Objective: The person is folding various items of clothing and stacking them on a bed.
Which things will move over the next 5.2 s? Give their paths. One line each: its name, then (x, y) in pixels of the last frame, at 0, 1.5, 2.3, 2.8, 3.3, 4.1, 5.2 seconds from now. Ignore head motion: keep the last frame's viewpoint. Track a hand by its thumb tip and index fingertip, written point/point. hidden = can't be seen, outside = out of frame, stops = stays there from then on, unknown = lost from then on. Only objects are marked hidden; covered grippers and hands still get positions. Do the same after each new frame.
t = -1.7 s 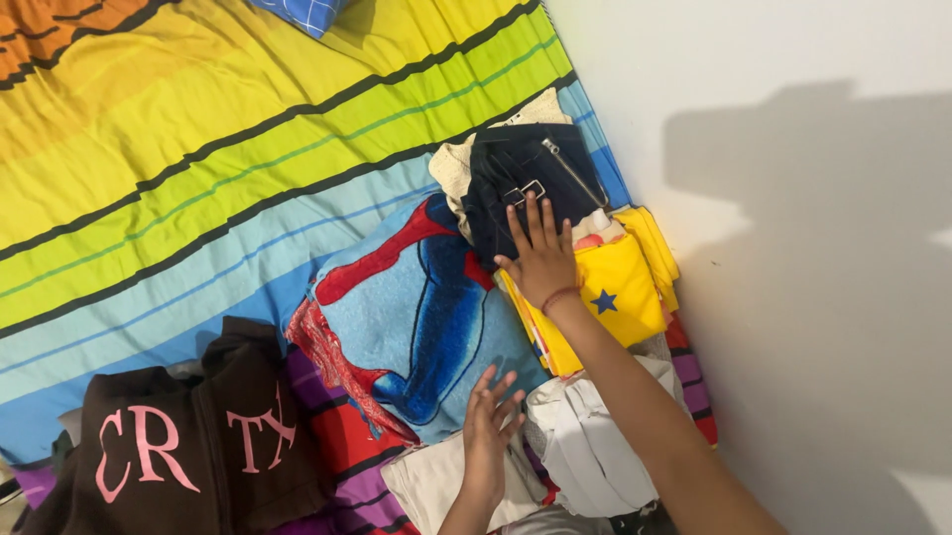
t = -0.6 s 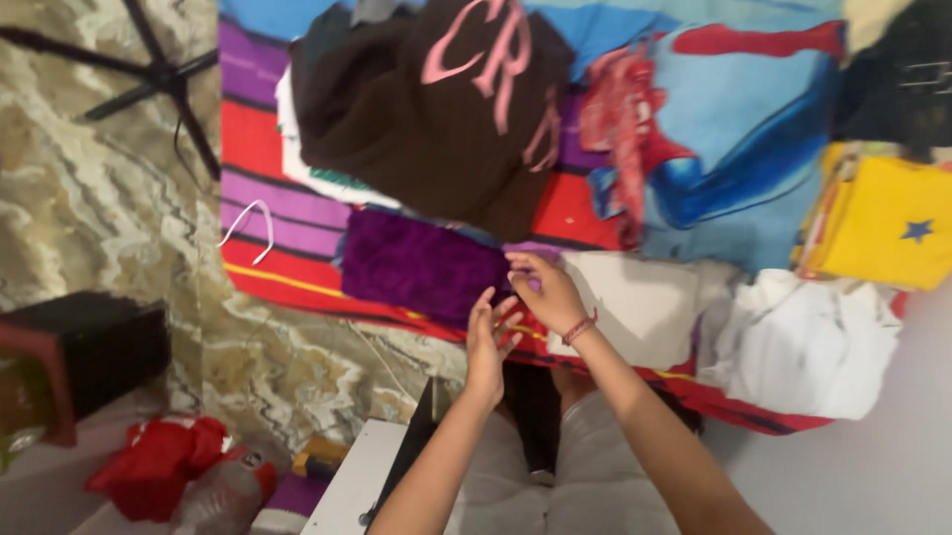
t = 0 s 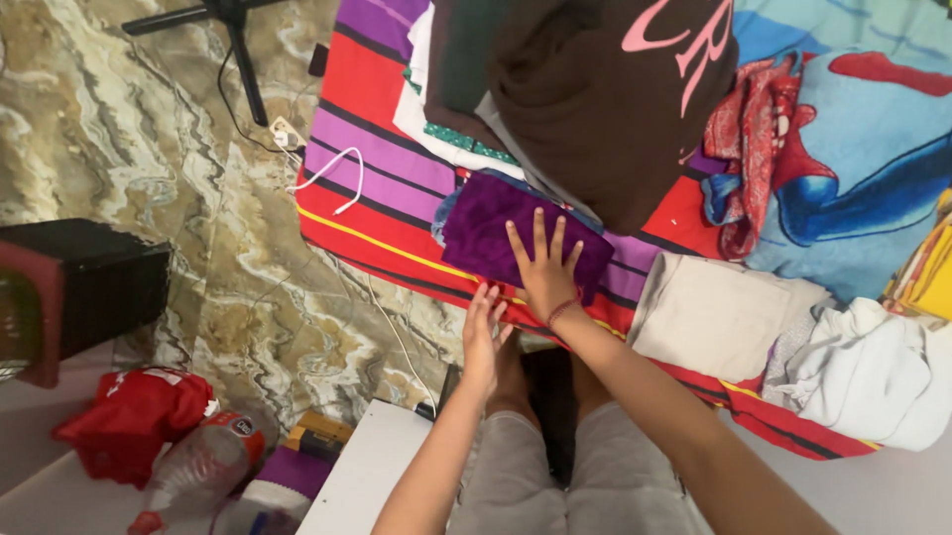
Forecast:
purple patterned cloth: (521, 238) (858, 391) outside outside (950, 416) outside outside
left hand: (484, 300)/(482, 284) outside/(924, 374) (940, 422)/(922, 394) outside/(939, 420) outside/(930, 418) outside outside
right hand: (521, 289)/(509, 223) outside outside outside outside outside outside

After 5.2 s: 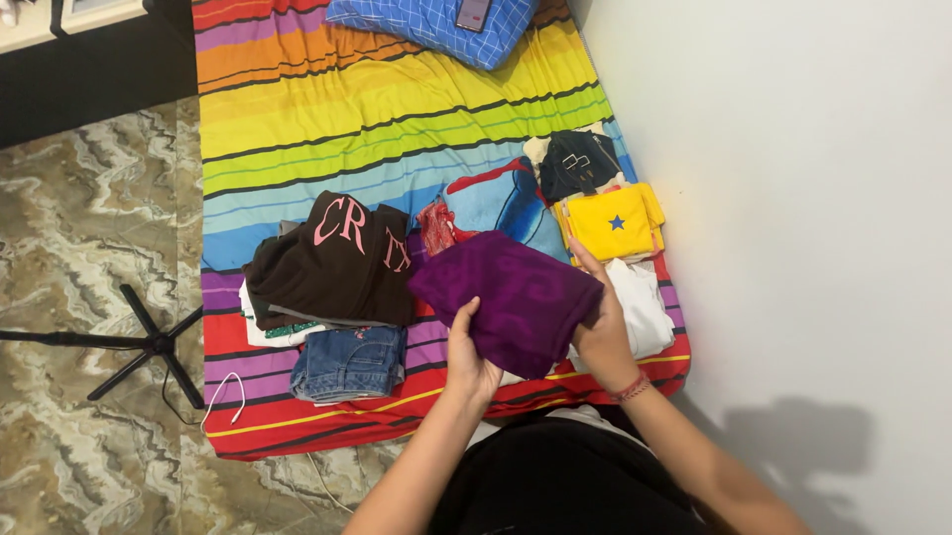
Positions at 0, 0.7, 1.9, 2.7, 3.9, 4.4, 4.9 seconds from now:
purple patterned cloth: (509, 299) (498, 310) (536, 327) (556, 337) (584, 313) (572, 314) (577, 316)
left hand: (479, 292)/(487, 290) (456, 300)/(478, 285) (530, 351)/(520, 318) (530, 357)/(520, 298) (497, 341)/(517, 311) (491, 348)/(502, 314) (543, 359)/(527, 313)
right hand: (552, 305)/(584, 233) (550, 327)/(525, 314) (586, 289)/(548, 283) (591, 322)/(584, 295) (630, 271)/(620, 251) (619, 266)/(619, 264) (616, 269)/(611, 264)

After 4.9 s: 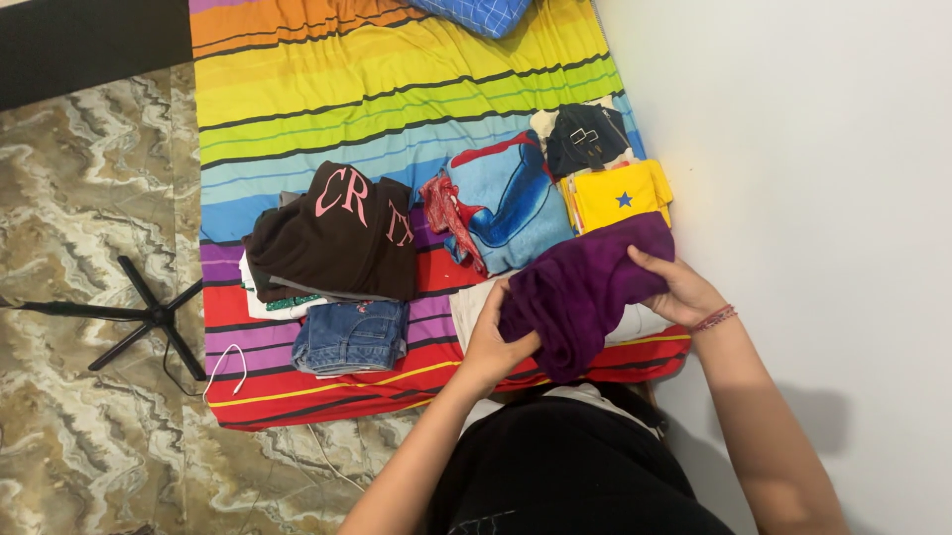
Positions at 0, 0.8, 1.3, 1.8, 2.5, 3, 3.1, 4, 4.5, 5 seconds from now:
purple patterned cloth: (583, 290) (592, 289) (595, 275) (599, 272) (601, 272) (589, 262) (583, 265) (607, 236) (613, 214) (619, 196)
left hand: (549, 331)/(533, 285) (551, 319)/(552, 320) (578, 355)/(552, 299) (514, 311)/(491, 275) (524, 301)/(520, 286) (512, 296)/(510, 278) (529, 289)/(521, 270) (565, 256)/(548, 238) (567, 217)/(552, 217) (548, 240)/(547, 242)
right hand: (625, 243)/(618, 239) (638, 237)/(627, 244) (655, 228)/(639, 228) (666, 234)/(661, 220) (727, 194)/(676, 197) (716, 220)/(667, 191) (716, 219)/(662, 192) (635, 232)/(640, 220) (646, 227)/(666, 224) (566, 209)/(608, 181)

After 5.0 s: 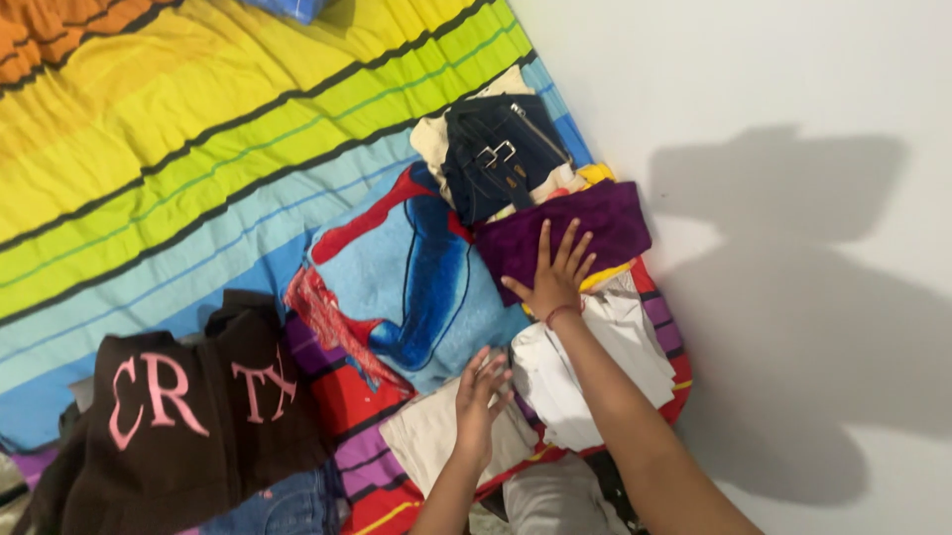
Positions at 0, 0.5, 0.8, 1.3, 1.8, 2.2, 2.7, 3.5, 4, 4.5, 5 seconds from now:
blue denim shorts: (275, 507) (275, 507) (275, 507) (294, 506) outside outside outside outside outside outside (389, 534)
left hand: (488, 368)/(487, 350) (411, 475)/(413, 448) outside/(331, 519) outside outside outside outside outside outside outside outside/(360, 521)
right hand: (500, 277)/(548, 222) (452, 389)/(442, 373) (332, 504)/(312, 494) (297, 505)/(336, 452) outside/(309, 523) outside outside outside outside outside outside/(408, 534)

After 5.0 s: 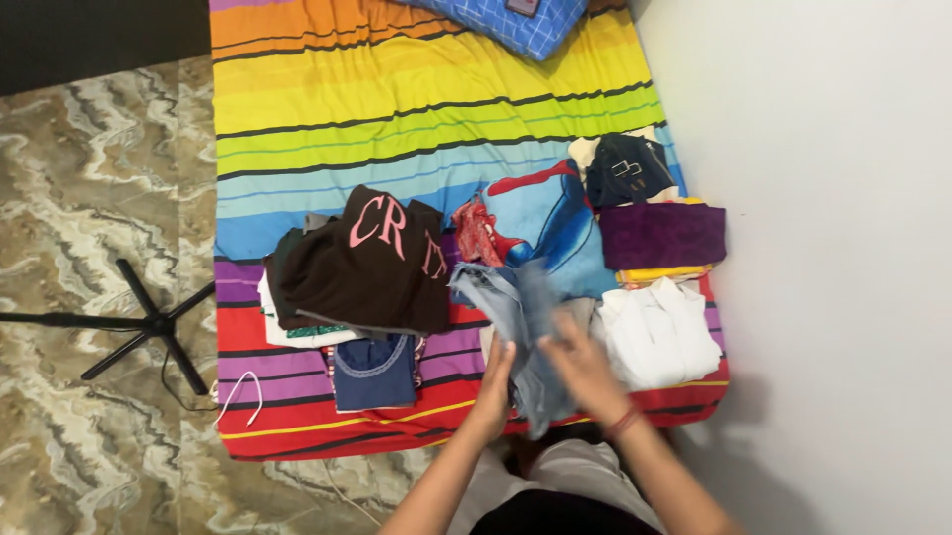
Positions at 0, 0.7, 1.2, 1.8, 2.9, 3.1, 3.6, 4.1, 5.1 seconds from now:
blue denim shorts: (519, 336) (558, 354) (581, 379) (615, 384) (544, 339) stops
left hand: (505, 345)/(494, 332) (529, 375)/(519, 342) (541, 399)/(545, 349) (504, 367)/(545, 364) (511, 396)/(499, 354) (531, 406)/(530, 365) (514, 395)/(512, 363) (432, 408)/(420, 388) (372, 399)/(366, 383)
right hand: (544, 338)/(552, 314) (591, 316)/(575, 316) (639, 306)/(611, 303) (654, 344)/(657, 330) (574, 336)/(591, 303) (532, 357)/(540, 321) (532, 369)/(529, 335) (458, 313)/(467, 306) (412, 294)/(398, 312)

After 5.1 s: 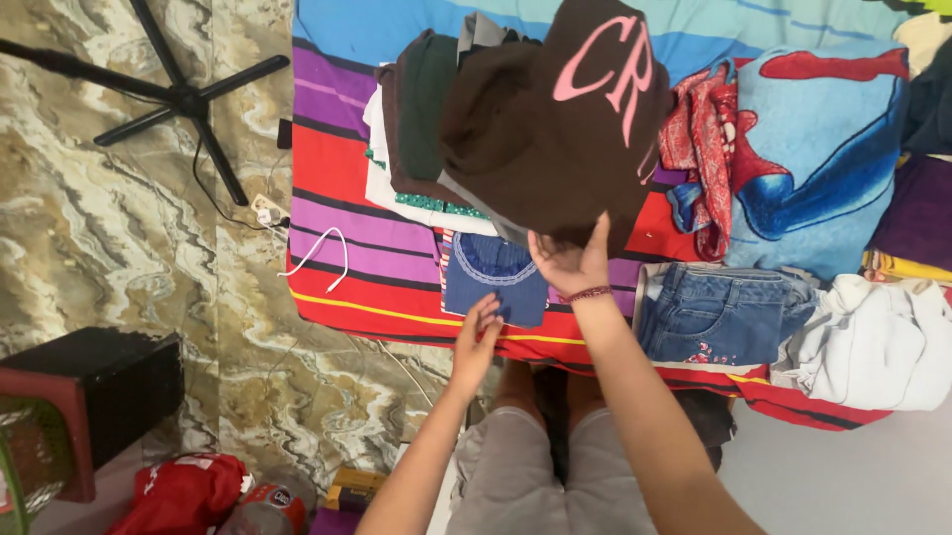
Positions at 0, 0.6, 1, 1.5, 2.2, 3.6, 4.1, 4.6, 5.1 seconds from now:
brown hoodie with pink letters: (558, 126) (547, 125) (531, 184) (534, 183) (551, 275) (841, 272) (889, 278) (891, 293) (830, 313)
left hand: (500, 319)/(491, 293) (500, 200)/(412, 187) (460, 244)/(422, 230) (428, 227)/(429, 223) (508, 342)/(493, 333) (840, 289)/(835, 196) (880, 353)/(860, 274) (825, 420)/(860, 363) (792, 449)/(832, 439)
right hand: (607, 207)/(561, 218) (569, 211)/(570, 214) (680, 254)/(611, 238) (622, 177)/(597, 196) (608, 331)/(611, 252) (875, 288)/outside (891, 359)/(924, 304) (895, 428)/(899, 372) (942, 251)/(928, 263)

